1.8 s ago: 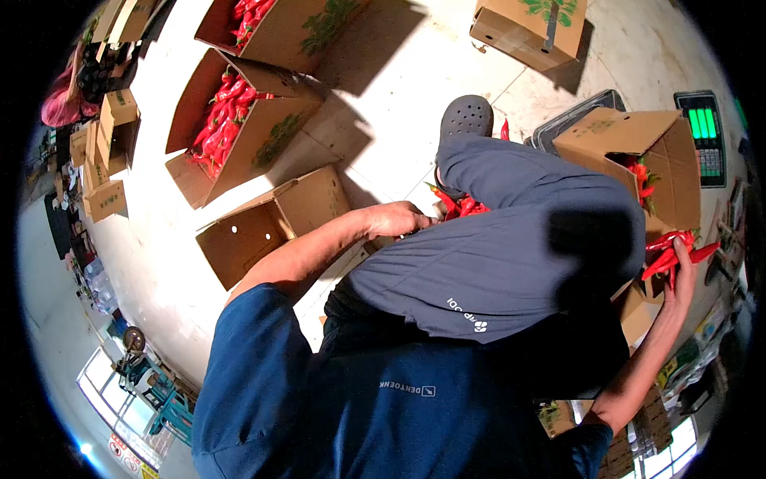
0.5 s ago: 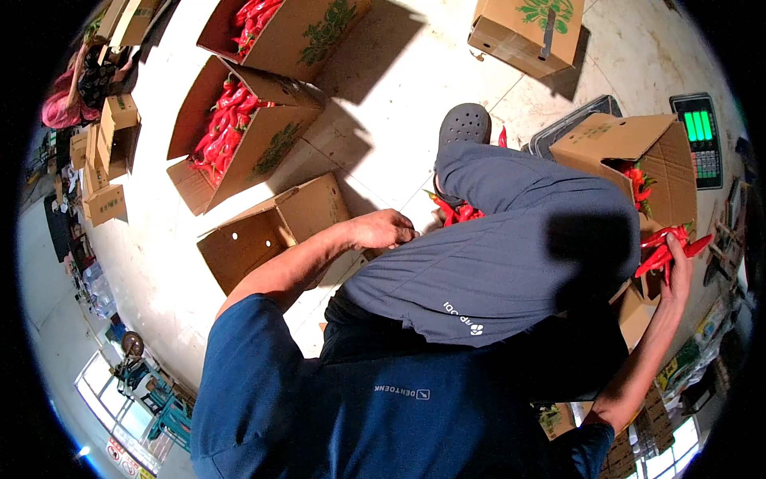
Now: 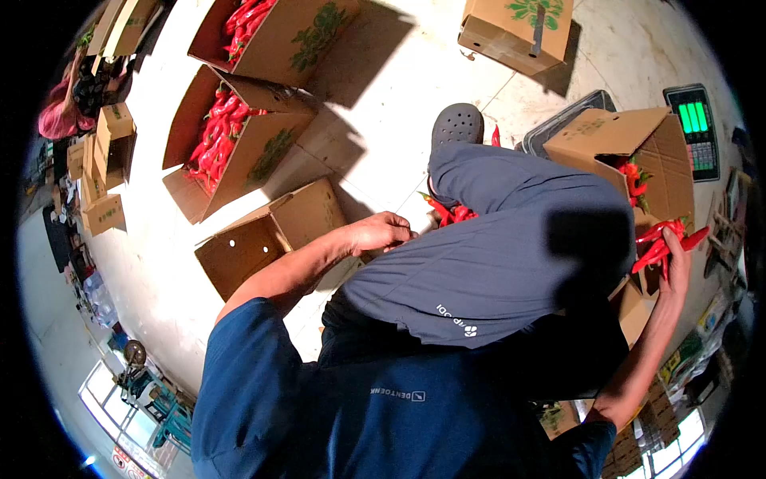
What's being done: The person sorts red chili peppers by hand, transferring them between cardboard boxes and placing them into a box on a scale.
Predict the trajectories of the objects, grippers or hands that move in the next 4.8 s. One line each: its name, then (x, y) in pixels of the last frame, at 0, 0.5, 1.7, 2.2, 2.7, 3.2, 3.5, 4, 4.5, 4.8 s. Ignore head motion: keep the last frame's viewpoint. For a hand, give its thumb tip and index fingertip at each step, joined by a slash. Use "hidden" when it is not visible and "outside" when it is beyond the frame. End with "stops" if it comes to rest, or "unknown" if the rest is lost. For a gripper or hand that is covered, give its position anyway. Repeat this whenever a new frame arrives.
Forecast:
bunch of red chili peppers: (662, 243) (663, 242) (669, 253) (685, 276) (681, 288) (691, 274) (701, 285) (713, 283) (702, 272) (702, 270)
glossy red chili pepper: hidden hidden hidden hidden hidden (687, 258) (700, 268) (718, 263) (704, 250) (703, 241)
left hand: (414, 238)/(408, 246) (415, 239)/(414, 245) (400, 246)/(406, 240) (406, 235)/(404, 233) (352, 183)/(348, 189) (313, 51)/(315, 64) (673, 227)/(674, 180) (701, 279)/(707, 268) (686, 258)/(691, 241) (682, 248)/(688, 237)
right hand: (667, 229)/(665, 224) (666, 231)/(667, 226) (682, 239)/(680, 232) (701, 262)/(702, 256) (702, 272)/(706, 264) (697, 268)/(697, 252) (711, 279)/(712, 258) (723, 278)/(723, 254) (714, 259)/(710, 246) (714, 255)/(711, 246)

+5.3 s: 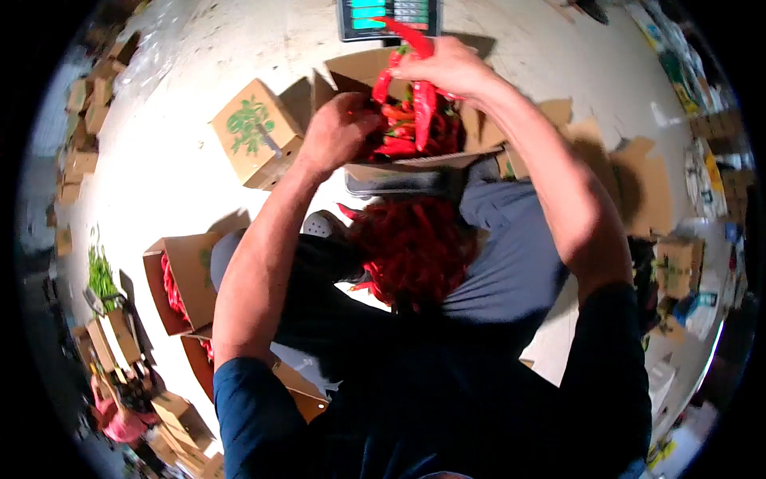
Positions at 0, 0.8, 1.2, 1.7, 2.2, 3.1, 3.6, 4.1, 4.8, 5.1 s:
bunch of red chili peppers: (419, 84) (420, 63) (417, 61) (411, 58) (443, 57) (436, 52) (437, 53) (456, 47) (470, 37) (445, 40)
glossy red chili pepper: (383, 84) (357, 85) (347, 80) hidden hidden hidden hidden hidden hidden hidden
small red chili pepper: hidden hidden hidden hidden (402, 58) (394, 66) (396, 66) (382, 100) hidden hidden
long red chili pepper: hidden hidden hidden hidden (448, 94) (436, 89) (437, 88) (447, 76) (397, 63) (392, 66)
curved red chili pepper: hidden hidden hidden hidden hidden hidden hidden hidden (461, 67) (442, 85)
left hand: (373, 114)/(363, 98) (407, 116)/(394, 110) (399, 127)/(392, 118) (421, 108)/(401, 85) (390, 87)/(405, 89) (369, 84)/(394, 94) (380, 89)/(390, 95) (368, 104)/(351, 98) (376, 88)/(395, 91) (369, 85)/(392, 95)
right hand: (396, 73)/(406, 72) (383, 69)/(385, 61) (383, 75)/(383, 72) (386, 40)/(403, 53) (416, 34)/(402, 41) (408, 25)/(408, 41) (411, 28)/(416, 43) (433, 27)/(432, 37) (430, 20)/(424, 2) (400, 41)/(394, 44)

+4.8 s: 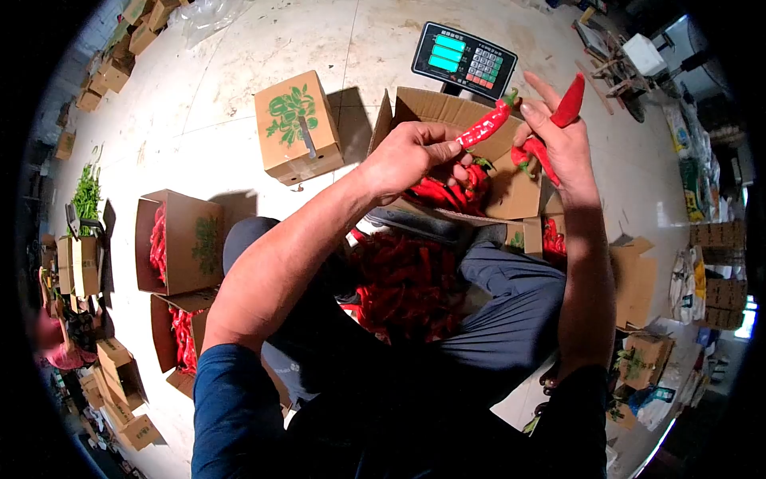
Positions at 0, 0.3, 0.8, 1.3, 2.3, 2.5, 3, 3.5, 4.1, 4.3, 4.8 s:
bunch of red chili peppers: (551, 129) (535, 128) (524, 124) (542, 109) (522, 104) (526, 107) (485, 110) (461, 133) (471, 135) (464, 129) (435, 129)
curved red chili pepper: (535, 153) (519, 166) (512, 160) (500, 140) (470, 125) (473, 124) (447, 156) (447, 156) hidden hidden hidden
left hand: (459, 143)/(470, 150) (453, 137)/(467, 154) (464, 132)/(462, 136) (480, 158)/(471, 127) (447, 123)/(462, 152) (446, 124)/(460, 152) (450, 133)/(432, 103) (446, 133)/(443, 122) (459, 133)/(456, 139) (454, 131)/(449, 127) (441, 137)/(420, 119)
right hand: (528, 103)/(523, 80) (501, 114)/(489, 110) (500, 107)/(491, 115) (513, 100)/(500, 108) (482, 120)/(466, 112) (484, 118)/(470, 111) (480, 135)/(491, 135) (498, 147)/(493, 134) (492, 139)/(493, 121) (481, 144)/(478, 128) (500, 131)/(496, 94)

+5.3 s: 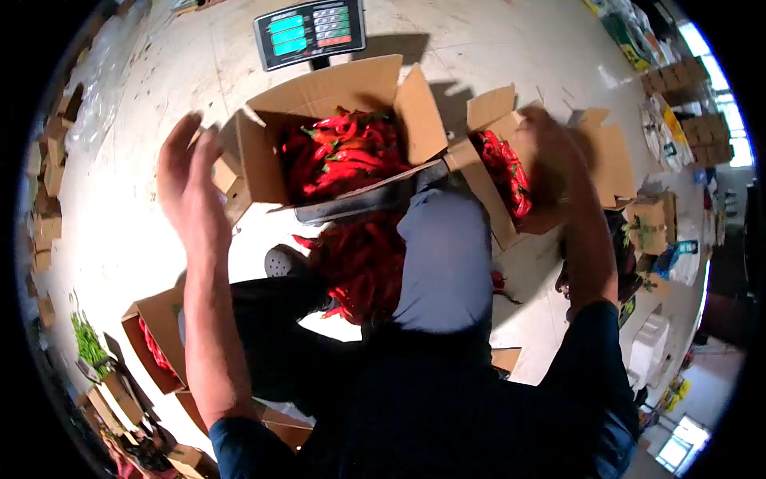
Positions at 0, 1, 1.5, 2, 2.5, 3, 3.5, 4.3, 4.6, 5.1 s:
bunch of red chili peppers: hidden (498, 151) (499, 153) (535, 169) (560, 131) (392, 35) (324, 53) (347, 53) (365, 46) (392, 40)
tapered red chili pepper: hidden hidden hidden hidden (536, 153) (357, 96) (294, 101) (319, 117) (317, 109) (290, 102)
curled red chili pepper: hidden hidden hidden hidden hidden outside (311, 17) (315, 45) (331, 39) (346, 32)
large red chili pepper: hidden hidden hidden hidden hidden (445, 81) (361, 83) (403, 77) (421, 70) (443, 66)
left hand: (205, 132)/(192, 117) (275, 135)/(275, 125) (313, 157)/(315, 149) (336, 166)/(337, 158) (357, 175)/(357, 169) (347, 117)/(369, 101) (313, 122)/(278, 115) (307, 146)/(322, 112) (330, 147)/(320, 128) (317, 137)/(311, 121)
right hand: (514, 136)/(518, 111) (488, 172)/(490, 156) (499, 164)/(498, 159) (529, 154)/(530, 152) (556, 112)/(556, 116) (357, 12)/(346, 14) (293, 39)/(290, 47) (327, 37)/(296, 26) (345, 37)/(317, 27) (354, 21)/(335, 18)

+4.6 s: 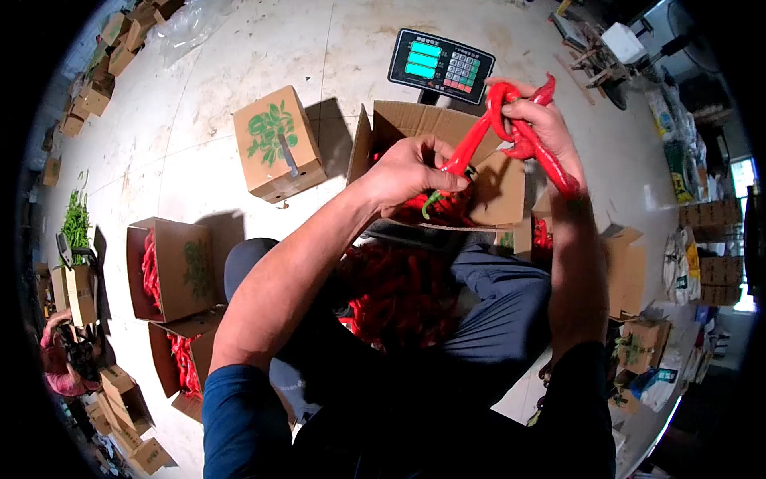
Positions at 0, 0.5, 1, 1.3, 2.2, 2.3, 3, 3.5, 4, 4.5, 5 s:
bunch of red chili peppers: (519, 123) (535, 128) (521, 134) (502, 143) (501, 145) (505, 146) (523, 110) (531, 124) (528, 120) (539, 111) (527, 113)
tapered red chili pepper: (464, 151) (442, 131) (413, 179) hidden hidden hidden hidden hidden hidden hidden hidden
curled red chili pepper: (498, 103) (506, 102) (487, 114) (454, 134) (429, 125) (434, 125) hidden hidden hidden hidden hidden
large red chili pepper: (549, 164) (561, 166) (552, 169) (526, 174) (521, 174) (533, 177) (476, 141) (461, 128) (458, 132) hidden hidden
wrinkled red chili pepper: hidden (531, 147) (524, 158) (500, 176) (496, 174) (499, 171) (511, 167) (520, 165) (514, 157) (483, 140) (473, 130)
left hand: (464, 187)/(457, 166) (452, 172)/(449, 156) (437, 154)/(423, 148) (452, 134)/(457, 132) (395, 94)/(436, 124) (422, 110)/(437, 127) (468, 176)/(456, 143) (422, 133)/(447, 136) (444, 138)/(444, 147) (464, 138)/(464, 130) (448, 137)/(445, 124)
right hand: (511, 109)/(489, 85) (519, 99)/(501, 84) (502, 112)/(482, 96) (469, 129)/(451, 113) (464, 121)/(460, 124) (467, 122)/(465, 127) (494, 84)/(494, 97) (501, 103)/(487, 103) (500, 98)/(497, 111) (499, 87)/(490, 91) (493, 113)/(477, 127)

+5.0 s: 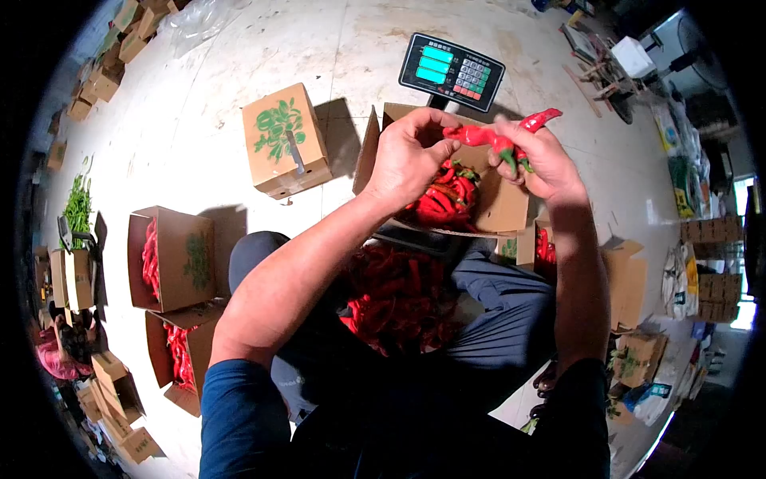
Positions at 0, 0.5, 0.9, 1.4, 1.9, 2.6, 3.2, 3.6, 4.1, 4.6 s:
bunch of red chili peppers: (535, 122) (535, 125) (539, 127) (550, 132) (545, 127) (524, 126) (480, 145) (464, 142) (466, 140) (474, 139)
wrinkled red chili pepper: (481, 137) (484, 140) (490, 149) (483, 147) (484, 146) (412, 297) hidden hidden hidden hidden
left hand: (456, 142)/(454, 129) (463, 152)/(461, 140) (470, 157)/(472, 134) (465, 152)/(472, 134) (456, 146)/(467, 132) (427, 289)/(421, 279) (453, 154)/(464, 149) (433, 154)/(438, 137) (444, 149)/(447, 138) (449, 156)/(449, 143)
right hand: (502, 120)/(486, 134) (505, 128)/(486, 133) (508, 129)/(487, 135) (505, 139)/(484, 136) (509, 138)/(481, 129) (490, 149)/(488, 148) (487, 148)/(488, 128) (498, 126)/(487, 137) (488, 136)/(490, 118) (491, 144)/(489, 122)

